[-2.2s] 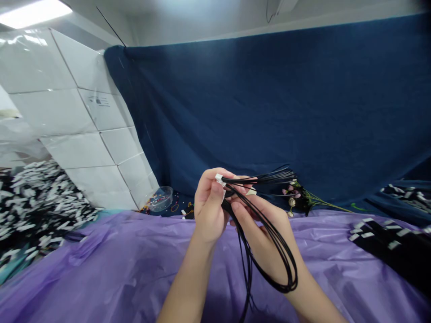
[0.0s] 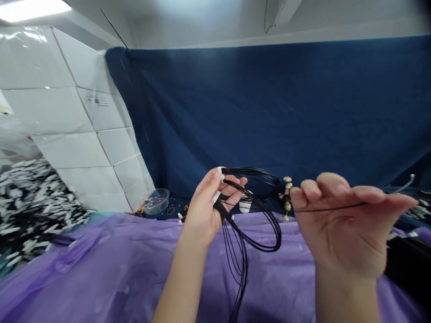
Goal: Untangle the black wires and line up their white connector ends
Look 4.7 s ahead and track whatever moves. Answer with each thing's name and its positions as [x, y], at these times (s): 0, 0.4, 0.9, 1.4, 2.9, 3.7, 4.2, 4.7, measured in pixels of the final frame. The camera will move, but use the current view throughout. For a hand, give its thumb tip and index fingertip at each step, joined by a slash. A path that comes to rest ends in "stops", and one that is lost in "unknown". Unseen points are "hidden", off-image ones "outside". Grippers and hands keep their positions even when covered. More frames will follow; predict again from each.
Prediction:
bundle of black wires with white connectors: [249, 197] [253, 201] [256, 204] [256, 204] [257, 211] [251, 201] [245, 194] [253, 197]
left hand: [220, 171]/[225, 176] [232, 177]/[236, 180] [240, 181]/[244, 185] [241, 183]/[246, 185] [247, 188]/[248, 195] [236, 179]/[240, 184] [220, 168]/[228, 173] [228, 174]/[232, 179]
right hand: [404, 195]/[370, 199] [271, 200]/[268, 204] [267, 201]/[266, 205] [268, 201]/[265, 204] [263, 206]/[254, 205] [264, 195]/[260, 185] [248, 206]/[270, 222] [261, 192]/[262, 209]

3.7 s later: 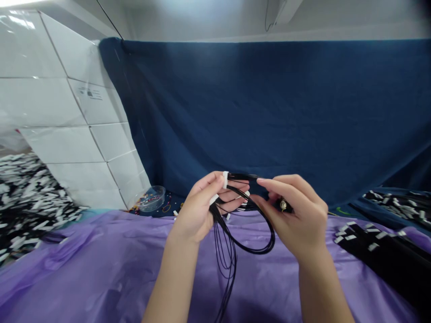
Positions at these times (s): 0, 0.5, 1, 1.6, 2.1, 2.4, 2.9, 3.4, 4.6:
bundle of black wires with white connectors: [245, 199] [240, 193] [248, 196] [241, 193] [242, 194] [242, 194] [238, 192] [239, 191] [246, 195]
left hand: [231, 177]/[235, 182] [214, 166]/[223, 171] [223, 172]/[227, 177] [212, 167]/[220, 169] [213, 168]/[222, 171] [215, 168]/[222, 172] [211, 167]/[217, 171] [212, 168]/[219, 170] [231, 176]/[236, 180]
right hand: [259, 194]/[255, 184] [242, 205]/[264, 220] [256, 190]/[256, 208] [242, 202]/[255, 227] [230, 211]/[228, 219] [232, 212]/[228, 219] [266, 185]/[263, 187] [317, 170]/[304, 168] [260, 196]/[258, 197]

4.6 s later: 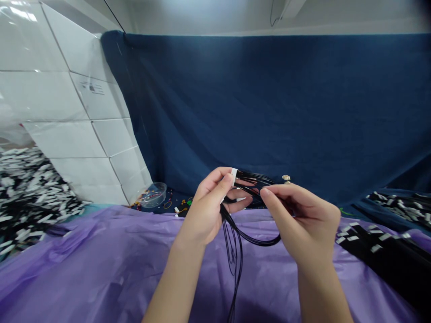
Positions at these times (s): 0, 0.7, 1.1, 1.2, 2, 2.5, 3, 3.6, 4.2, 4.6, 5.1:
left hand: [235, 174]/[240, 178] [241, 178]/[246, 179] [241, 178]/[246, 181] [241, 177]/[246, 181] [241, 175]/[245, 181] [240, 174]/[244, 180] [241, 174]/[246, 180] [243, 175]/[247, 180] [243, 175]/[250, 180] [247, 179]/[250, 185] [247, 181]/[248, 189]
right hand: [264, 195]/[263, 196] [269, 193]/[268, 206] [269, 192]/[265, 204] [268, 191]/[264, 203] [266, 191]/[263, 203] [267, 192]/[266, 206] [270, 191]/[269, 206] [271, 190]/[270, 206] [269, 189]/[265, 195] [261, 193]/[260, 193] [260, 196]/[258, 201]

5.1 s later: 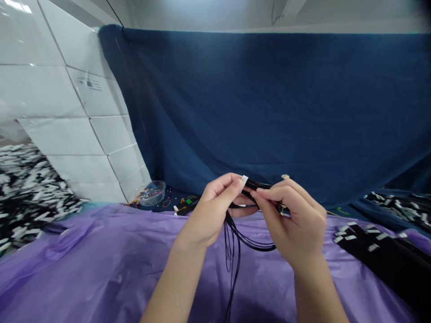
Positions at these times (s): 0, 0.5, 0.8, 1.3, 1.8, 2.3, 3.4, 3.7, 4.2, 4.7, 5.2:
bundle of black wires with white connectors: [251, 199] [249, 197] [243, 191] [240, 187] [243, 189] [242, 197] [241, 200] [242, 205] [232, 200] [229, 200] [238, 203]
left hand: [248, 179]/[248, 188] [242, 176]/[245, 183] [218, 164]/[228, 170] [209, 160]/[224, 163] [205, 161]/[218, 163] [202, 166]/[212, 171] [211, 164]/[221, 166] [213, 163]/[222, 167] [203, 169]/[213, 167] [201, 166]/[212, 166] [209, 164]/[219, 174]
right hand: [260, 195]/[258, 200] [261, 192]/[258, 191] [265, 191]/[271, 189] [255, 192]/[270, 205] [231, 204]/[232, 221] [228, 214]/[222, 222] [236, 209]/[234, 207] [246, 216]/[240, 215] [241, 220]/[232, 212] [241, 216]/[230, 212] [246, 211]/[234, 199]

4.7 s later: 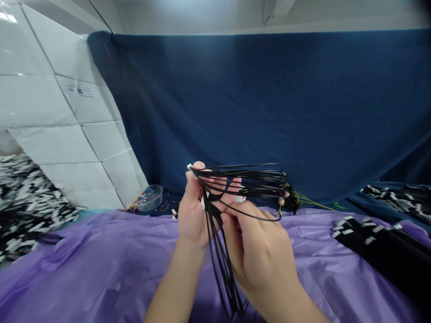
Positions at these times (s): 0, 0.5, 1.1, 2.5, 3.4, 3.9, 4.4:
bundle of black wires with white connectors: [220, 202] [229, 205] [242, 196] [245, 193] stops
left hand: [192, 169]/[202, 168] [199, 167]/[208, 177] [210, 167]/[220, 171] [225, 171]/[230, 174] stops
right hand: [232, 218]/[221, 214] [237, 212]/[225, 200] [289, 191]/[281, 208] [260, 190]/[258, 192] [262, 190]/[259, 191] [260, 192]/[258, 193] [260, 194]/[257, 194]

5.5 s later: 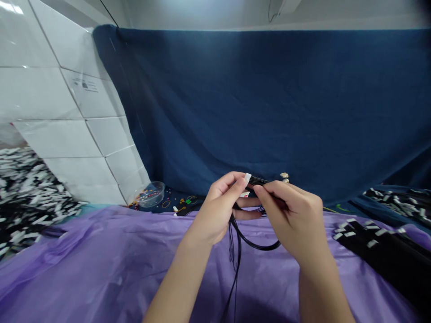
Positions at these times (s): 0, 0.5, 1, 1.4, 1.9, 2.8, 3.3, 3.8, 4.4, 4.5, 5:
bundle of black wires with white connectors: [252, 199] [251, 199] [251, 199] [250, 198] [244, 197] [251, 192] [246, 189] stops
left hand: [250, 177]/[252, 183] [248, 175]/[250, 183] [248, 175]/[248, 182] [245, 174]/[247, 181] [242, 174]/[247, 180] [238, 171]/[243, 175] [220, 163]/[225, 168] [219, 164]/[225, 168] [223, 165]/[230, 169] [223, 165]/[230, 168] [222, 165]/[226, 169]
right hand: [259, 190]/[261, 201] [258, 188]/[257, 198] [256, 187]/[257, 198] [255, 187]/[255, 196] [250, 190]/[247, 188] [266, 190]/[262, 187] [259, 194]/[274, 207] [233, 206]/[229, 213] [235, 207]/[232, 215] [236, 207]/[228, 210] [258, 189]/[255, 192]

